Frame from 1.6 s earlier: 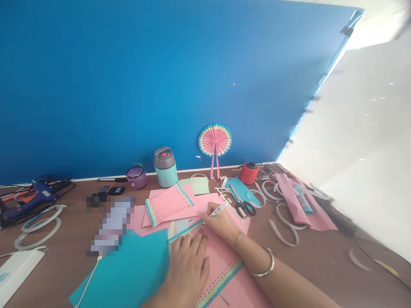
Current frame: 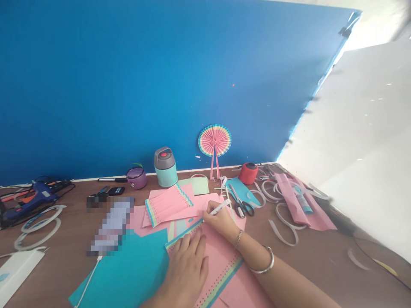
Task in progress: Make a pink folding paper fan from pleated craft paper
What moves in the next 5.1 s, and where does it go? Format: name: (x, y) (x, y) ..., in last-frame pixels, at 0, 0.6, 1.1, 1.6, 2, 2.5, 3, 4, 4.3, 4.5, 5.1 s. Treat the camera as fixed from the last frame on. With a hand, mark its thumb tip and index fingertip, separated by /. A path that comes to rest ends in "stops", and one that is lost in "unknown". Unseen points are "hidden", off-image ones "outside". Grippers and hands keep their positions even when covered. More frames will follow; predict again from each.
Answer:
white marker pen: (218, 208) (217, 209) (219, 208) (222, 206) (221, 206) (225, 204) (223, 204) (223, 203) (227, 202) (224, 203) (228, 200)
right hand: (204, 213)/(212, 216) (207, 216)/(212, 218) (208, 214)/(214, 215) (210, 213)/(216, 214) (210, 213)/(216, 215) (212, 211)/(218, 212) (212, 212)/(217, 213) (212, 212)/(217, 213) (214, 209)/(219, 211) stops

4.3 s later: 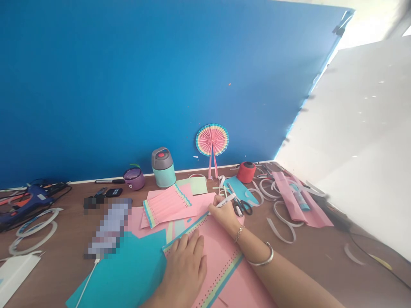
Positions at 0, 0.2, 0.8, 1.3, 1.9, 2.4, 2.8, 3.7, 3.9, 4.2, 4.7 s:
white marker pen: (225, 201) (222, 202) (226, 199) (223, 200) (224, 200) (232, 197) (221, 206) stops
left hand: (202, 254)/(205, 238) (203, 254)/(205, 239) (202, 254)/(204, 238) (201, 254)/(204, 239) (201, 254)/(204, 238) (199, 253)/(202, 243) (193, 254)/(207, 238) (204, 253)/(209, 236) stops
right hand: (212, 208)/(217, 210) (212, 209)/(217, 210) (214, 207)/(219, 208) (213, 209)/(219, 210) (214, 207)/(220, 208) (216, 200)/(222, 205) (205, 205)/(212, 210) (206, 209)/(212, 211) stops

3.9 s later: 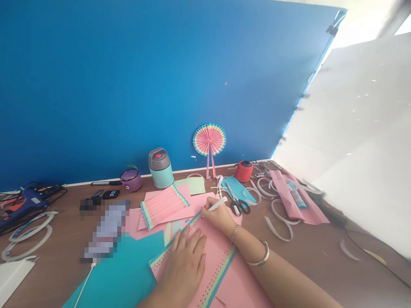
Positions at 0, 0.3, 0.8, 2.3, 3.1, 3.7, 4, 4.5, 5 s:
white marker pen: (216, 205) (218, 205) (217, 204) (219, 202) (222, 201) (222, 201) (224, 199) (257, 182) (237, 213)
right hand: (205, 210)/(210, 212) (206, 207)/(212, 209) (207, 208)/(213, 210) (208, 205)/(214, 208) (209, 205)/(215, 207) (210, 204)/(215, 206) (211, 202)/(218, 206) (233, 177)/(232, 186) (242, 215)/(232, 204)

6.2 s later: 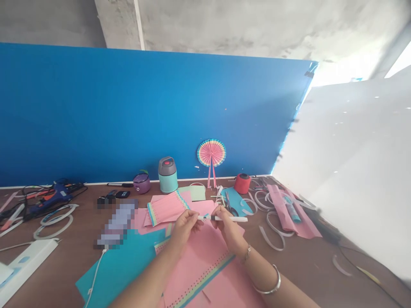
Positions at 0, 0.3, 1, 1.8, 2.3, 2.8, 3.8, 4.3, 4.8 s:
white marker pen: (229, 219) (225, 219) (225, 231) (232, 197) (240, 199) stops
pink paper sheet with striped, dotted borders: (196, 264) (196, 264) (196, 264) (196, 258) (200, 261) (194, 211) (198, 212) (196, 211) (207, 199)
left hand: (199, 214)/(198, 217) (201, 215)/(200, 219) (203, 215)/(202, 223) (196, 232)/(197, 220) (196, 227)/(201, 216) (213, 244)/(208, 228) (188, 233)/(194, 235) (194, 239)/(197, 243) (196, 230)/(198, 225)
right hand: (218, 211)/(218, 220) (216, 211)/(213, 220) (214, 218)/(203, 212) (235, 212)/(230, 200) (216, 219)/(215, 217) (223, 211)/(221, 210) (217, 229)/(214, 231) (217, 232)/(217, 238) (215, 223)/(211, 226)

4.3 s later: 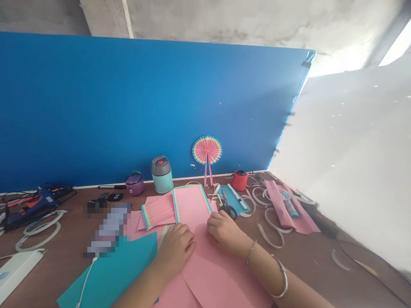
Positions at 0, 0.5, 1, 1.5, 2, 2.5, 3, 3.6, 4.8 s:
pink paper sheet with striped, dotted borders: (193, 211) (203, 199) (201, 210) (194, 209) (195, 211) (197, 212) (197, 211) (196, 211) (200, 201)
left hand: (191, 241)/(194, 245) (191, 233)/(194, 227) (176, 226)/(183, 216) (186, 233)/(192, 234) (187, 235)/(188, 243) (184, 233)/(185, 239) (183, 231)/(182, 238) (183, 236)/(203, 232) (176, 228)/(183, 226)
right hand: (214, 232)/(214, 238) (211, 224)/(208, 227) (214, 232)/(207, 229) (214, 224)/(209, 228) (216, 230)/(212, 235) (217, 227)/(219, 234) (218, 225)/(224, 230) (216, 231)/(205, 232) (223, 226)/(220, 230)

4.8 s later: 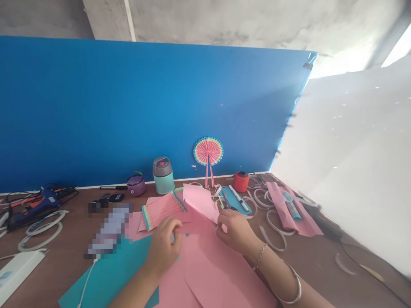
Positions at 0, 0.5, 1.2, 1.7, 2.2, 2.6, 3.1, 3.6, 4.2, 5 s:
pink paper sheet with striped, dotted borders: (201, 203) (199, 208) (197, 214) stops
left hand: (177, 230)/(184, 228) (185, 228)/(190, 232) (189, 239)/(196, 244) (182, 236)/(183, 244) (181, 234)/(180, 242) (181, 235)/(180, 241) (181, 236)/(189, 234) (181, 239)/(192, 244) (168, 232)/(177, 232) (181, 229)/(190, 218)
right hand: (224, 227)/(221, 232) (204, 243)/(202, 249) (214, 236)/(212, 241) (218, 230)/(223, 237) (219, 231)/(224, 233) (219, 231)/(224, 233) (219, 232)/(216, 230) (224, 242)/(221, 246) (223, 236)/(221, 241) (211, 240)/(201, 237)

